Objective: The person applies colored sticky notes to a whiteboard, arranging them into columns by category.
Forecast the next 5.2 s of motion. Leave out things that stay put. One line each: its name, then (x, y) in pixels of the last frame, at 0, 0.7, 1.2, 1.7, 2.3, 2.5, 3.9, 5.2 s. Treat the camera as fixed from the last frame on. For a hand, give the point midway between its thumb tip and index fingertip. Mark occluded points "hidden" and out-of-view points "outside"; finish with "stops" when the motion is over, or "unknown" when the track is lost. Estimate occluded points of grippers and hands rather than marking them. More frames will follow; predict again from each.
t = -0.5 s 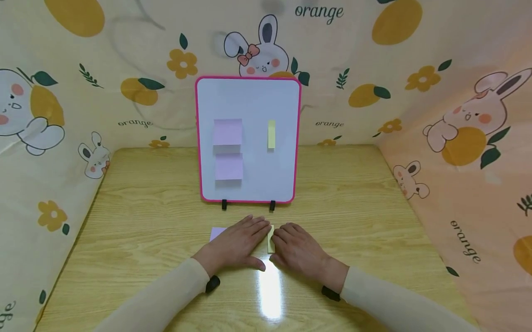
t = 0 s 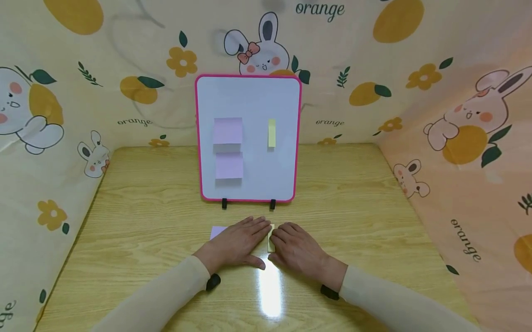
narrow yellow sticky note: (271, 238) (271, 237) (270, 238) (270, 238) (270, 238) (271, 238) (271, 231) (277, 222)
right hand: (276, 248) (275, 244) (279, 240) (279, 235) (279, 236) (279, 236) (279, 238) (289, 218)

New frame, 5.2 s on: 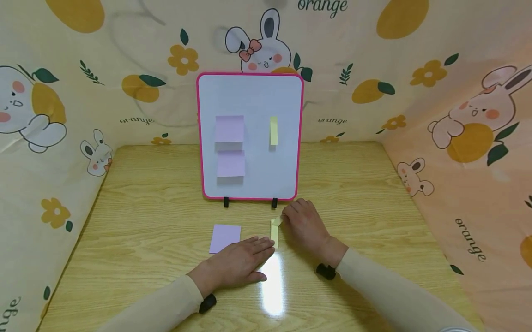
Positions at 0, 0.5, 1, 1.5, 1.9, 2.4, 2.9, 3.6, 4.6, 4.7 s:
narrow yellow sticky note: (278, 221) (284, 201) (282, 165) (278, 160) (276, 159) (274, 159) (272, 162) stops
right hand: (290, 217) (295, 200) (293, 172) (290, 167) (287, 166) (285, 164) (278, 165) (277, 179) stops

